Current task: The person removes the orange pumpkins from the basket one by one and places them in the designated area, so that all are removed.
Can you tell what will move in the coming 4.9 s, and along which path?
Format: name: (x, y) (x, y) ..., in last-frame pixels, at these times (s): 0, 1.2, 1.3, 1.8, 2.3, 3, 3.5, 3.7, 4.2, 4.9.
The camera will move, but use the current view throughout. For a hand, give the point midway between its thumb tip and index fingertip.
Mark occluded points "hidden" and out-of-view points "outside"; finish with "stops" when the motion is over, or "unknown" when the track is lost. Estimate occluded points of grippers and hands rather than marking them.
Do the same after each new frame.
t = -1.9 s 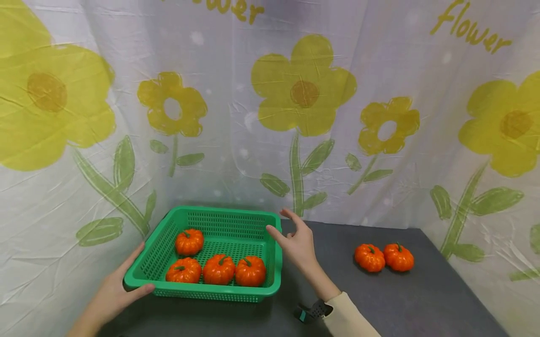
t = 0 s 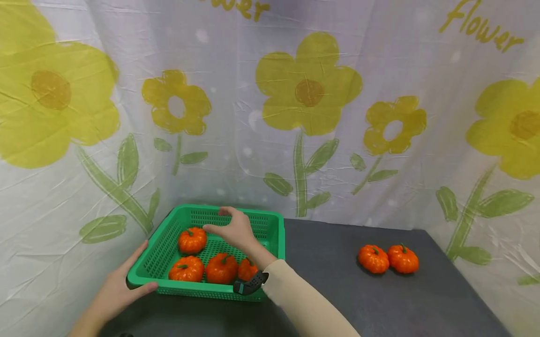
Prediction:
small orange pumpkin: (192, 241) (192, 241) (192, 241) (191, 240) (191, 241) (193, 241) (197, 231) (196, 229) (204, 229) (225, 242)
right hand: (207, 217) (199, 224) (199, 226) (195, 235) (193, 238) (194, 238) (197, 230) (198, 228) (206, 228) (227, 241)

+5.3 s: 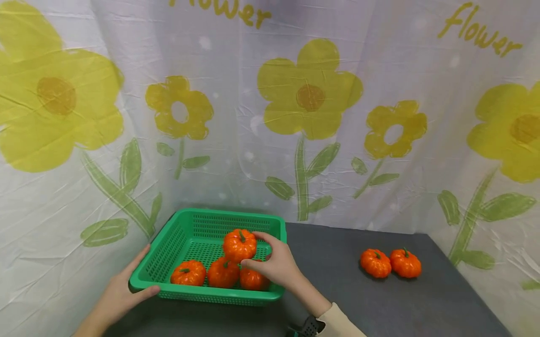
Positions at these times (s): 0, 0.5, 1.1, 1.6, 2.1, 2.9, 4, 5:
small orange pumpkin: (240, 245) (259, 245) (285, 244) (308, 246) (326, 251) (342, 260) stops
right hand: (241, 245) (260, 246) (287, 246) (308, 248) (325, 254) (342, 263) stops

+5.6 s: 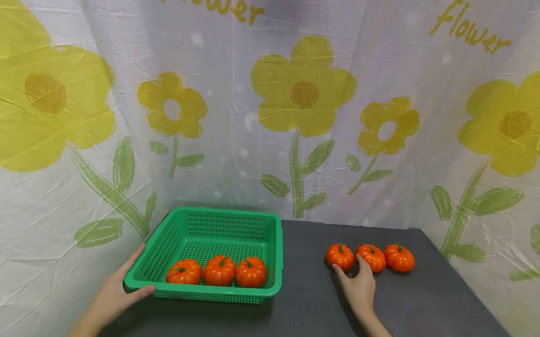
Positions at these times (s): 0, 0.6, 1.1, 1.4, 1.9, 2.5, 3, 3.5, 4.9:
right hand: (341, 259) (341, 256) (338, 253) (334, 252) (322, 247) (302, 242) (282, 234) (258, 236) (228, 256)

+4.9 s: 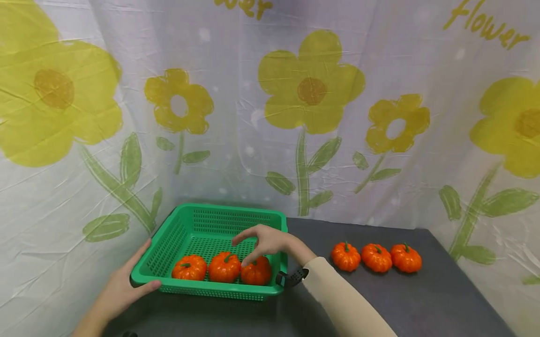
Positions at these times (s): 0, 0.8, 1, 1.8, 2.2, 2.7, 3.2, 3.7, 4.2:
small orange pumpkin: (256, 271) (255, 270) (256, 271) (254, 270) (251, 261) (248, 252) (248, 245) (253, 241) (259, 239)
right hand: (233, 253) (249, 264) (251, 265) (250, 264) (249, 255) (249, 247) (248, 242) (253, 239) (258, 237)

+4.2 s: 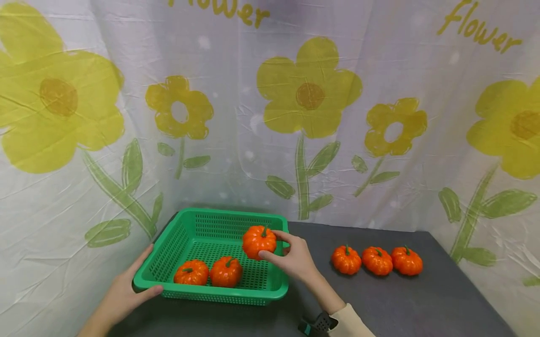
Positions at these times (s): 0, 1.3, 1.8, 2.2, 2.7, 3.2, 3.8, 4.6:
small orange pumpkin: (259, 242) (313, 237) (316, 255) (316, 263) (316, 263) (317, 260) stops
right hand: (259, 241) (313, 238) (316, 252) (314, 261) (315, 261) (316, 258) stops

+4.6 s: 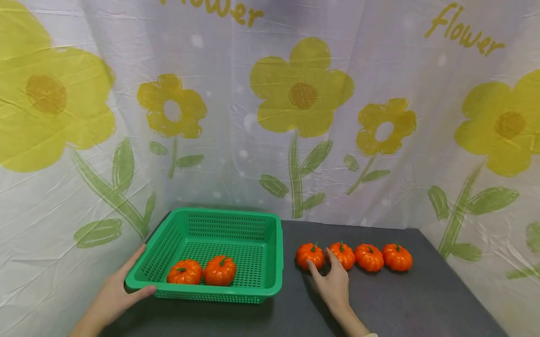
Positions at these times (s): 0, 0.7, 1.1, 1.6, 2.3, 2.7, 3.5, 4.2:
right hand: (312, 254) (310, 246) (299, 236) (274, 224) (238, 225) (227, 225) (224, 221) (216, 233)

